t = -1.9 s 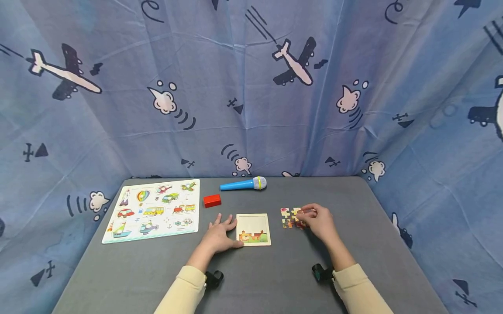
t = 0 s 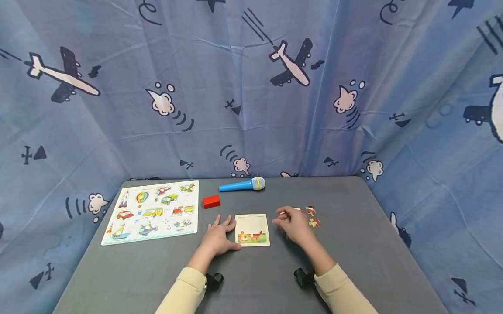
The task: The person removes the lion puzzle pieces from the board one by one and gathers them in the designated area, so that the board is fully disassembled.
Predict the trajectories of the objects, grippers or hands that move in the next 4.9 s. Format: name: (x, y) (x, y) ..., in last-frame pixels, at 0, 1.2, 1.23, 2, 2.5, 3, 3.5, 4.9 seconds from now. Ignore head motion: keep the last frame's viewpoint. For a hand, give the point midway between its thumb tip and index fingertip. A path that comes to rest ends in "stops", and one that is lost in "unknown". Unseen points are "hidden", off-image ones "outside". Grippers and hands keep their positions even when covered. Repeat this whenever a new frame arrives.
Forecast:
orange and green corner jigsaw piece: (242, 237) (242, 237) (242, 237) (243, 236) (253, 231) (278, 228) (289, 235) (290, 238)
right hand: (282, 217) (249, 235) (249, 235) (250, 234) (259, 225) (285, 225) (298, 232) (261, 229)

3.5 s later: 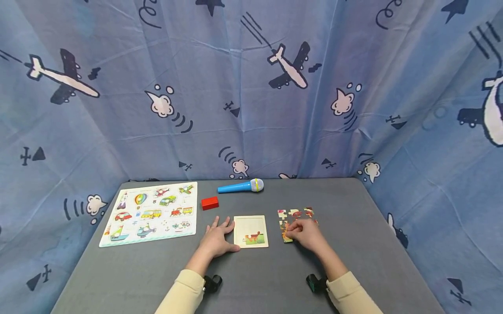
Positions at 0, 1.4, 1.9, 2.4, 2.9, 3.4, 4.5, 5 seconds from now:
orange and green edge jigsaw piece: (251, 240) (251, 240) (248, 240) (249, 239) (250, 238) (277, 232) (301, 238) (301, 238)
right hand: (296, 233) (259, 230) (255, 238) (256, 241) (258, 237) (285, 229) (306, 225) (285, 220)

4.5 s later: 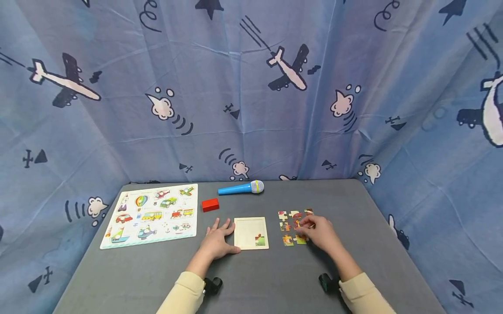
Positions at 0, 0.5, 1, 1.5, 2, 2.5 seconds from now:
green and red corner jigsaw piece: (260, 240) (260, 240) (260, 240) (259, 239) (260, 239) (287, 234)
right hand: (306, 226) (285, 221) (266, 231) (264, 240) (266, 236) (293, 232)

